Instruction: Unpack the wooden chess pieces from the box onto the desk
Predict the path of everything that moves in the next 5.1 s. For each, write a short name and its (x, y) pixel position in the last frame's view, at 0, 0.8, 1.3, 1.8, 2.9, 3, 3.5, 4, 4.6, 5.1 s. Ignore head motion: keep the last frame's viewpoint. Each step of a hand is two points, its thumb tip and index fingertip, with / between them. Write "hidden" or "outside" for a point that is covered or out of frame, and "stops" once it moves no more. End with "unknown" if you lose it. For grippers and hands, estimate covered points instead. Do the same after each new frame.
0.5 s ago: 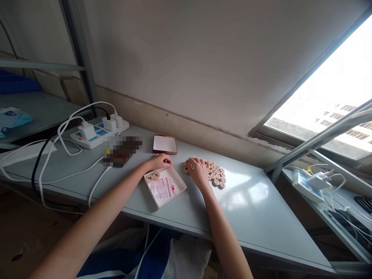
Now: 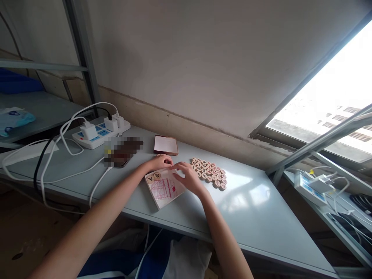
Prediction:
round wooden chess piece: (157, 176) (175, 166) (185, 160) hidden hidden hidden hidden hidden hidden hidden
round wooden chess piece: (151, 179) (151, 179) (151, 179) (151, 179) hidden hidden (195, 157) (192, 158) hidden hidden
left hand: (171, 166)/(171, 168) (172, 166)/(172, 169) (171, 166)/(172, 168) (172, 166)/(172, 169) (172, 166)/(173, 169) (173, 166)/(173, 169) (172, 165)/(172, 168) (173, 165)/(173, 168) (173, 164)/(172, 166) (167, 164)/(163, 166)
right hand: (174, 173)/(170, 169) (163, 185)/(159, 179) (182, 163)/(182, 158) (190, 161)/(189, 159) (158, 189)/(156, 187) (158, 189)/(156, 187) (192, 153)/(192, 152) (192, 157)/(190, 157) (183, 162)/(180, 162) (158, 188)/(158, 180)

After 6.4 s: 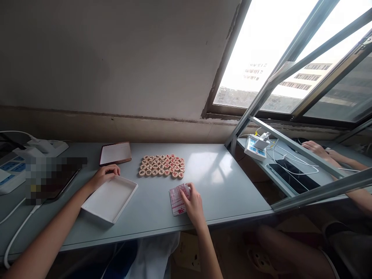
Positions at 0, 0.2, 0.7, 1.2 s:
right hand: (183, 190)/(184, 189) (183, 190)/(184, 196) (184, 188)/(191, 196) (186, 187)/(187, 195)

